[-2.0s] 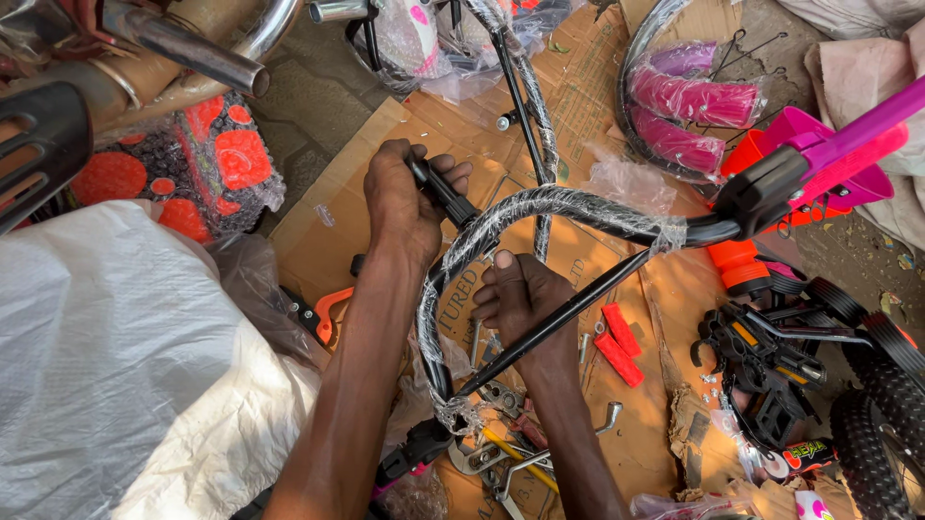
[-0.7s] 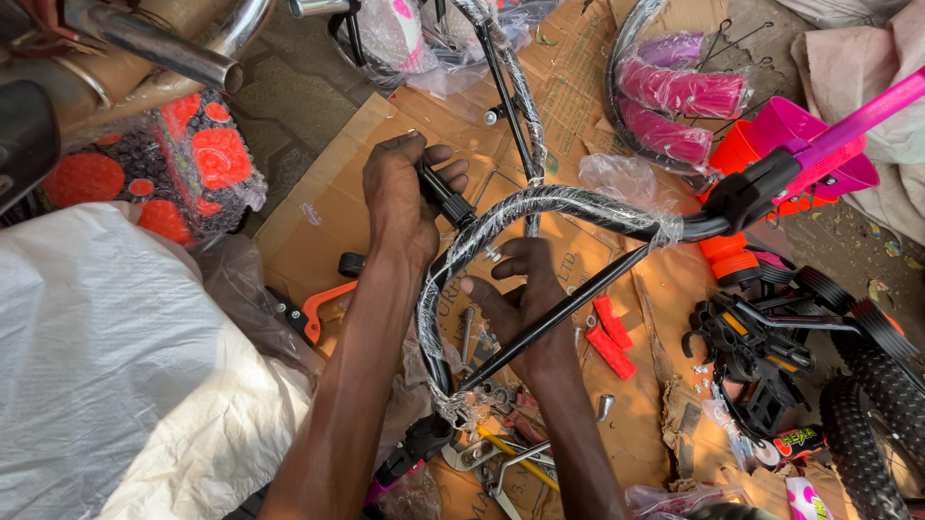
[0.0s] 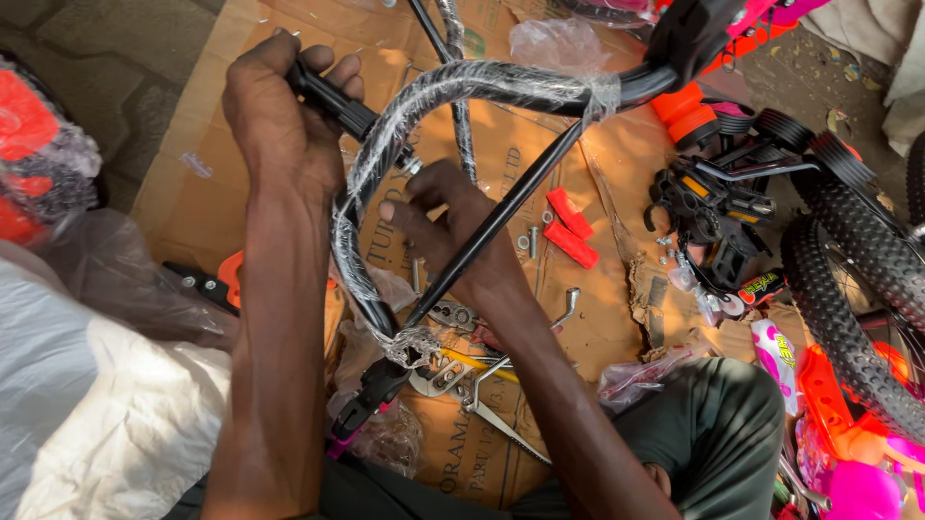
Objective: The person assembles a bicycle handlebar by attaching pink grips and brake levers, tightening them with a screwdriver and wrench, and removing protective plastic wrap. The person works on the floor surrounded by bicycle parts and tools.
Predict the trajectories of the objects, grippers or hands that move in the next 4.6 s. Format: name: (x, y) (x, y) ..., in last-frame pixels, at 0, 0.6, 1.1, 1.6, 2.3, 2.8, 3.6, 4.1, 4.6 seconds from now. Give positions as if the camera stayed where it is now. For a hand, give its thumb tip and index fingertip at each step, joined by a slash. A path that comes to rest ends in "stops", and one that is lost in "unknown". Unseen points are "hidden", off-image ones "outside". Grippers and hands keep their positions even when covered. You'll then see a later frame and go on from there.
black handlebar with pink grips and brake levers: (393, 130) (396, 126) (389, 124) (395, 120) (397, 116) (474, 154) (543, 111) (467, 60) outside
left hand: (277, 30)/(297, 35) (287, 27)/(296, 32) (267, 18)/(294, 28) (272, 22)/(303, 27) (258, 18)/(316, 31) (404, 34)/(402, 41) outside outside outside
right hand: (381, 201)/(415, 189) (386, 212)/(421, 185) (381, 211)/(410, 207) (385, 221)/(400, 213) (400, 214)/(420, 188) (666, 185)/(683, 184) (629, 363)/(637, 302) (477, 287)/(487, 252) (316, 233)/(336, 238)

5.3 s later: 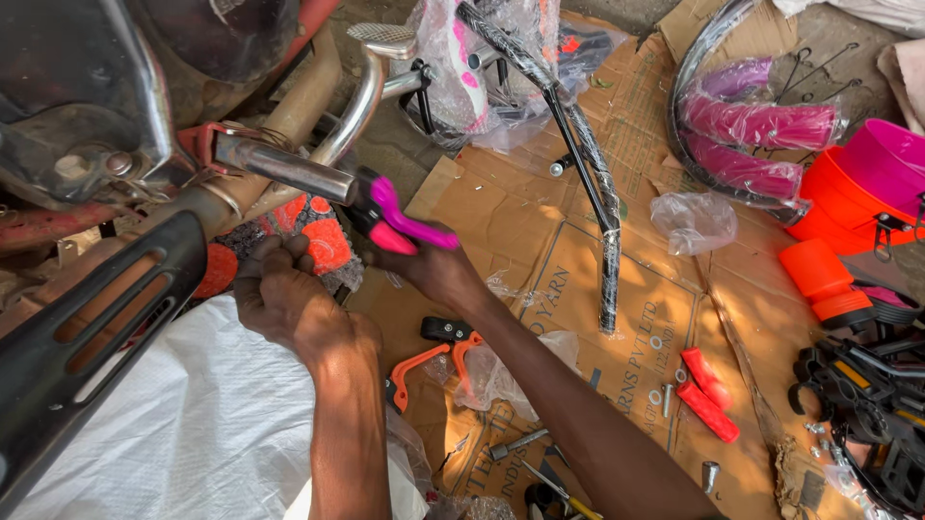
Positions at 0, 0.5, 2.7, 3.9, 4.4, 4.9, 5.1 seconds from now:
black handlebar with pink grips and brake levers: (347, 217) (377, 182) stops
bare black handlebar in plastic wrap: (581, 137) (602, 163) (644, 227) (643, 233) (697, 261) (596, 329) (577, 323)
crumpled clear plastic bag: (694, 221) (694, 221) (544, 374) hidden hidden hidden hidden
left hand: (275, 254)/(275, 245) (372, 240)/(374, 230) (585, 370)/(586, 356) (493, 259)/(491, 249) (600, 295)/(596, 234) (752, 275)/(758, 225) (768, 233)/(740, 224)
right hand: (376, 258)/(396, 240) (579, 289)/(613, 265) (584, 377)/(586, 349) (607, 376)/(638, 353) (843, 333)/(833, 305) outside/(798, 204) outside/(859, 206)

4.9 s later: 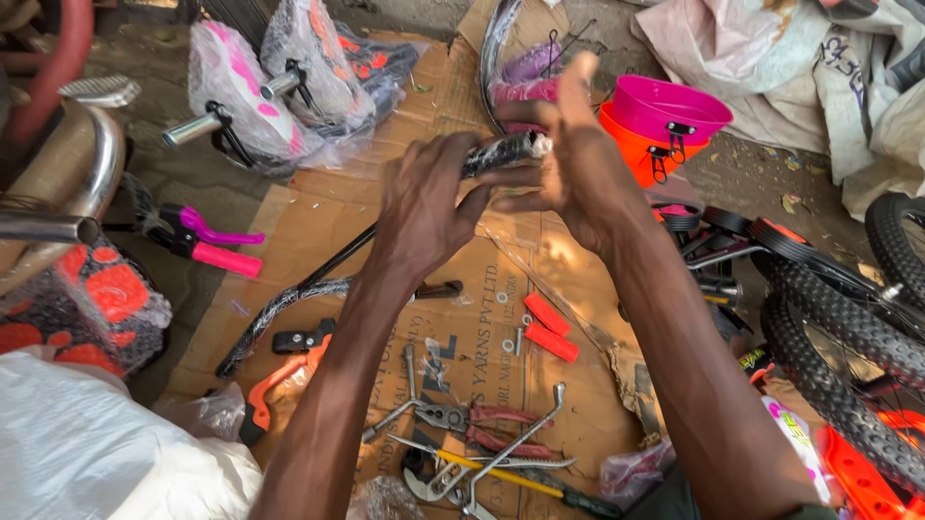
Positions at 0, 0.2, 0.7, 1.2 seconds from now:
left hand: (483, 187)/(469, 142) (494, 149)/(474, 147) (482, 135)/(457, 142) (480, 144)/(462, 145)
right hand: (591, 57)/(494, 115) (554, 115)/(530, 104) (516, 156)/(519, 152) (508, 140)/(503, 130)

